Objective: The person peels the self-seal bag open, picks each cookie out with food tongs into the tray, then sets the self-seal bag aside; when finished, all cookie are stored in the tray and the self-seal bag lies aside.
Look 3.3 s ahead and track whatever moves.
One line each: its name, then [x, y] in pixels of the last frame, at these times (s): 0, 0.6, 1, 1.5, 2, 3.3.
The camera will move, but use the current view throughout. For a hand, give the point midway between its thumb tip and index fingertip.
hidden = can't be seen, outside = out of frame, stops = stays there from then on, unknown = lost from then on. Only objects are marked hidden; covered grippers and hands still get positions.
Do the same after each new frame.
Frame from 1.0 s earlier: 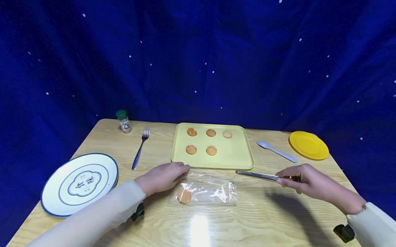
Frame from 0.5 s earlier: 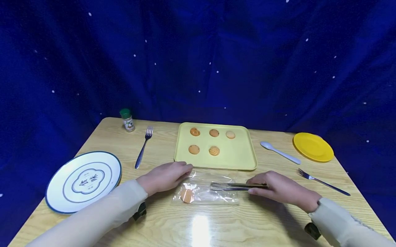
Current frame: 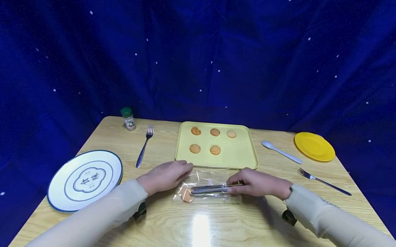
metal food tongs: [218, 188] [225, 184] [221, 189] [232, 184] [271, 169] [252, 157]
round golden cookie: [187, 195] [196, 190] [195, 193] [204, 187] [241, 163] [233, 151]
right hand: [228, 189] [235, 185] [234, 189] [244, 185] [279, 174] [260, 162]

